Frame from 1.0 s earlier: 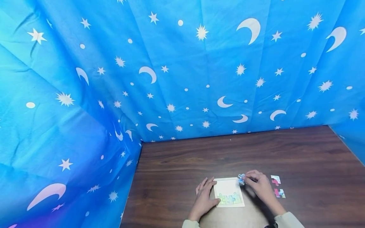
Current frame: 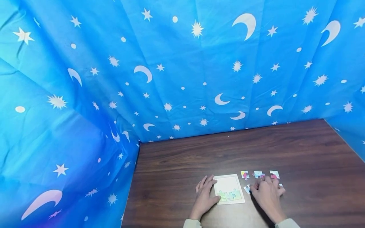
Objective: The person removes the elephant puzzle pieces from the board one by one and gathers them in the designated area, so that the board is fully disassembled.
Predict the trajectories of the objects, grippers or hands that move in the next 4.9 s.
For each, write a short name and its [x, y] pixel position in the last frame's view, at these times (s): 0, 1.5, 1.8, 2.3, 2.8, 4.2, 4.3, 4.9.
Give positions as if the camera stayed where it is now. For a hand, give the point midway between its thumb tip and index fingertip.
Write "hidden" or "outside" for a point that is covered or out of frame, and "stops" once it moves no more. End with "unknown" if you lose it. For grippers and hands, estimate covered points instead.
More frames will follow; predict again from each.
blue and green corner puzzle piece: [237, 194] [236, 194] [238, 194] [238, 194] [248, 190] [283, 201] stops
left hand: [221, 188] [228, 198] [228, 198] [228, 198] [227, 197] [221, 188] stops
right hand: [256, 187] [240, 195] [241, 195] [243, 197] [251, 193] [284, 202] [282, 202] [252, 193]

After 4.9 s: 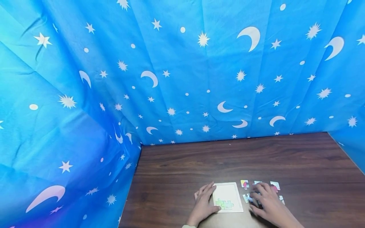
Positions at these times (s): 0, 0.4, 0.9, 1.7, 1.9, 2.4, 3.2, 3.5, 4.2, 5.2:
green and blue edge puzzle piece: [229, 205] [229, 205] [227, 205] [227, 202] [226, 200] [233, 200] [256, 208] [262, 212] [262, 212] hidden
right hand: [251, 202] [236, 202] [231, 206] [231, 203] [231, 202] [237, 203] [261, 211] [266, 215] [258, 209] [222, 202]

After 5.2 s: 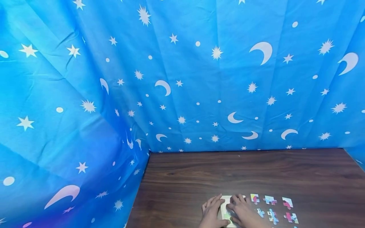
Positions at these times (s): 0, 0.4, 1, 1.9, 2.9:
green corner puzzle piece: [228, 215] [227, 215] [231, 215] [234, 211] [260, 223]
right hand: [230, 214] [229, 215] [233, 214] [239, 210] [264, 223]

